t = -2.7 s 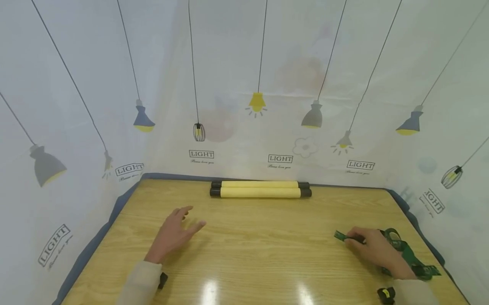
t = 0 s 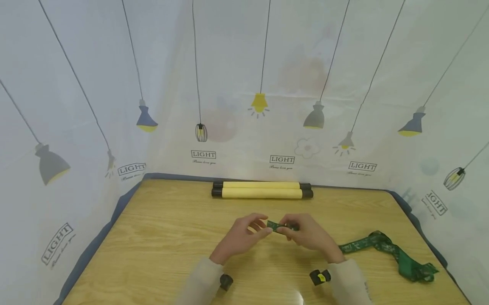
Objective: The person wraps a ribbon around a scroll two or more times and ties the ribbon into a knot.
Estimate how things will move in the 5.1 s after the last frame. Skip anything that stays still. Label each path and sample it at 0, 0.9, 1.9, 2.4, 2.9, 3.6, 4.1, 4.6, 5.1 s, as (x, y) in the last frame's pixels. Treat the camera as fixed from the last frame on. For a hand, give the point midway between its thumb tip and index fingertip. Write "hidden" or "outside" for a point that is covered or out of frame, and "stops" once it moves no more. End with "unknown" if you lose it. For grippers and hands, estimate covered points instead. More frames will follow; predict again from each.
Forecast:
green patterned ribbon: (374, 240) (369, 241) (361, 245) (296, 231) (294, 231) (297, 230) (293, 235) (289, 236) (285, 237)
left hand: (269, 219) (267, 230) (250, 221) (238, 217) (228, 214) (212, 214) (200, 219) (187, 224) (182, 227)
right hand: (277, 226) (273, 233) (288, 234) (295, 231) (305, 234) (320, 232) (329, 235) stops

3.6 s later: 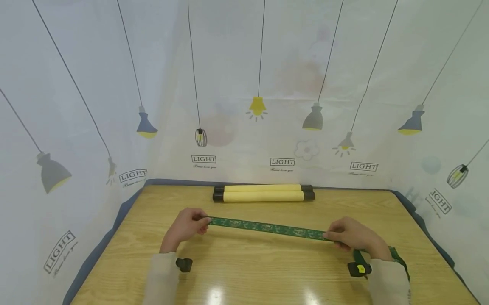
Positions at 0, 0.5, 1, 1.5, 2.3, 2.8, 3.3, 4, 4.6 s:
green patterned ribbon: (298, 232) (294, 237) (291, 238) stops
left hand: (213, 218) (201, 223) (189, 229) (183, 232) (182, 219) (208, 199) (239, 193) (255, 192) (262, 191)
right hand: (322, 234) (332, 236) stops

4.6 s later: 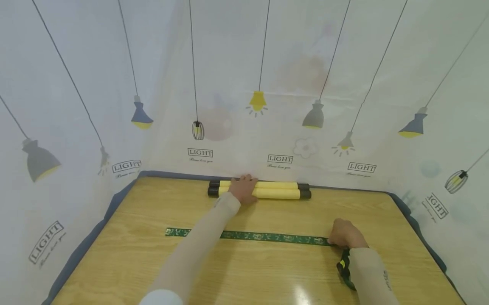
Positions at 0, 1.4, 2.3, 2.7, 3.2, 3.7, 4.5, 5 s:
yellow scroll with dark end caps: (260, 191) (255, 192) (251, 216) (248, 230) (247, 235) (253, 236) stops
left hand: (258, 188) (251, 190) (252, 218) (250, 225) (252, 232) (260, 237) (246, 231) (225, 229)

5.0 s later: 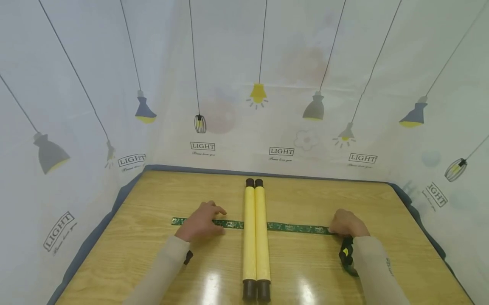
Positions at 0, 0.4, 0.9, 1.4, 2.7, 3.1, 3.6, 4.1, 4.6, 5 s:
left hand: (228, 220) (211, 220) (210, 221) (206, 218) (176, 214) (160, 214) (138, 211) (127, 212) (121, 213) (139, 200)
right hand: (332, 226) (332, 227) (331, 227) (328, 228) (360, 231) (368, 227) (383, 225) (393, 219) (408, 217) (395, 212)

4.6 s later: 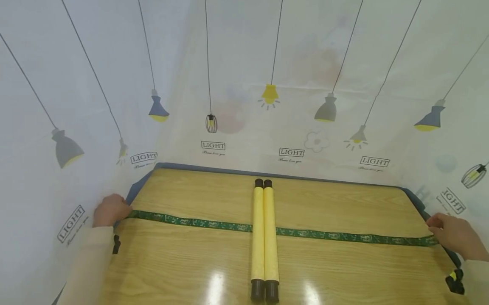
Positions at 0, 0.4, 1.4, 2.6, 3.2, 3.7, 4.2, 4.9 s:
left hand: (133, 210) (151, 197) (211, 220) (214, 221) (219, 206) (229, 193) (242, 194) (258, 200)
right hand: (421, 223) (408, 217) (340, 228) (329, 234) (326, 208) (318, 198) (303, 198) (288, 197)

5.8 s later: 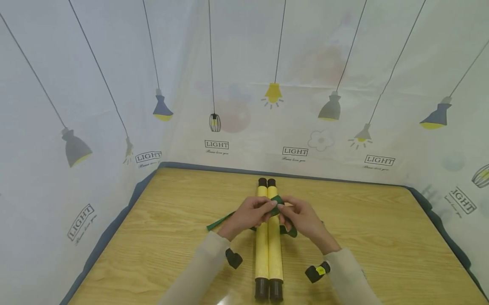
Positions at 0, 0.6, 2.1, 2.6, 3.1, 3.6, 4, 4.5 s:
left hand: (275, 205) (269, 202) (266, 209) (257, 201) (244, 202) (231, 201) (226, 198) (216, 201)
right hand: (274, 201) (278, 210) (286, 211) (290, 212) (300, 204) (312, 202) (318, 201) (331, 206)

